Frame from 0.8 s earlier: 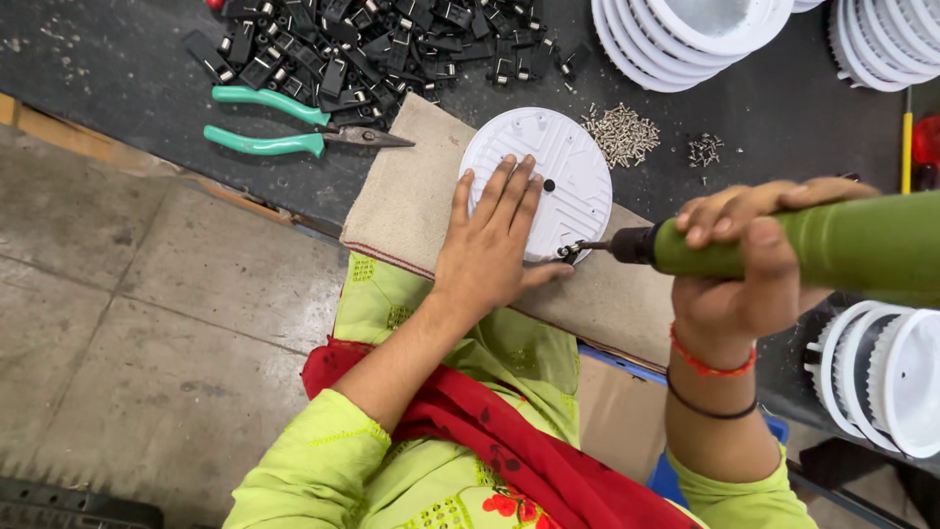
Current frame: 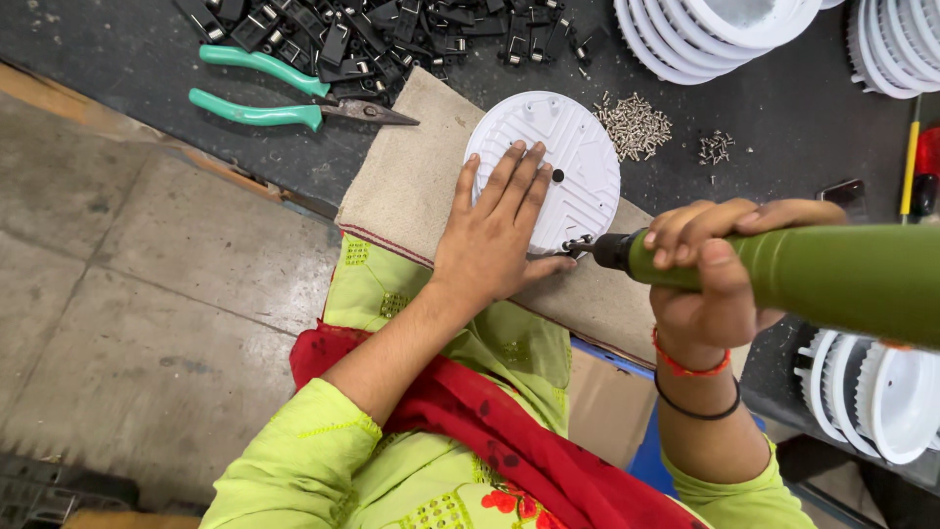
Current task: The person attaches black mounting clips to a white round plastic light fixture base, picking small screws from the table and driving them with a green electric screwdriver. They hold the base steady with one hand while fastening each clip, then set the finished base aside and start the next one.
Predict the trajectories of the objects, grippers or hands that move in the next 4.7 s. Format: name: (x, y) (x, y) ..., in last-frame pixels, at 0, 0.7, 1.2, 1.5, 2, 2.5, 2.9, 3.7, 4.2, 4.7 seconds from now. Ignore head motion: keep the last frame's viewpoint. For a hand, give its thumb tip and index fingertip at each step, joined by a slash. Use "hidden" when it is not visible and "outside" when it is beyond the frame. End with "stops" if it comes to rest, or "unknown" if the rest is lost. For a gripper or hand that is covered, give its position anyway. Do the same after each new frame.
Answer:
green electric screwdriver: (793, 267) (794, 230) (913, 267) (871, 300) (840, 273) (822, 287) (812, 289) (855, 259) (831, 289) (846, 266)
black mounting clip: (574, 247) (572, 252) (563, 249) (561, 249) (564, 251) (565, 250) (567, 253) (564, 248) stops
left hand: (568, 270)/(543, 165) (563, 268)/(545, 174) (564, 264)/(562, 231) (561, 265)/(558, 231) (563, 265)/(564, 228) (566, 264)/(566, 226) (568, 264)/(567, 226) (565, 263)/(562, 234) stops
right hand: (719, 240)/(762, 223) (738, 226)/(760, 212) outside outside/(896, 264) (905, 371)/(782, 237) (884, 391)/(772, 244) (894, 398)/(779, 249) (915, 341)/(767, 224) (847, 359)/(728, 235) (878, 335)/(744, 212)

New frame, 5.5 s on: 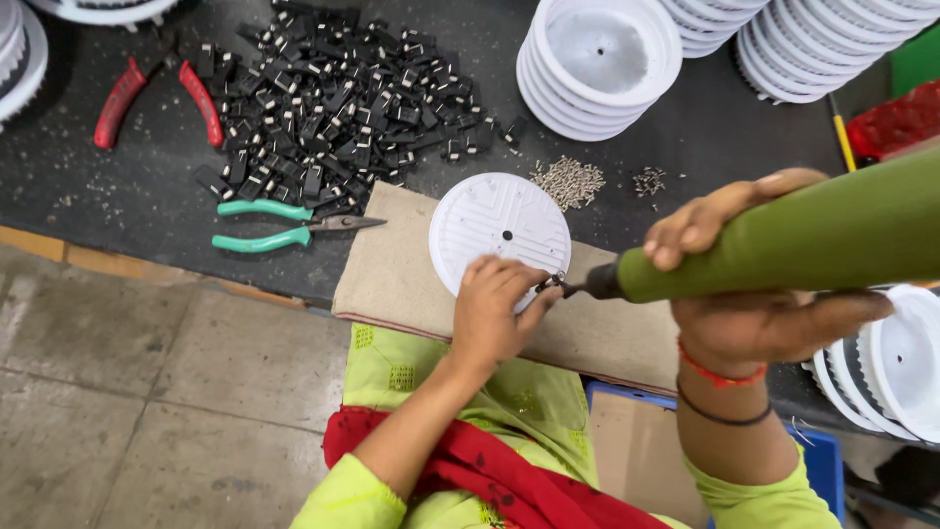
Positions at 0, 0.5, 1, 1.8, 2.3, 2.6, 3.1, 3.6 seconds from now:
green electric screwdriver: (786, 242) (789, 103) stops
black mounting clip: (551, 285) (529, 335) (504, 324) hidden hidden (465, 249) (468, 258) (462, 273)
left hand: (553, 295)/(544, 277) (537, 344)/(529, 329) (506, 338)/(504, 312) unknown
right hand: (891, 317)/(748, 217) (554, 322)/(539, 317) (524, 331)/(517, 316) (550, 290)/(549, 278) (472, 259)/(469, 249) (471, 248)/(484, 242) (495, 240)/(490, 235) (462, 265)/(457, 266)

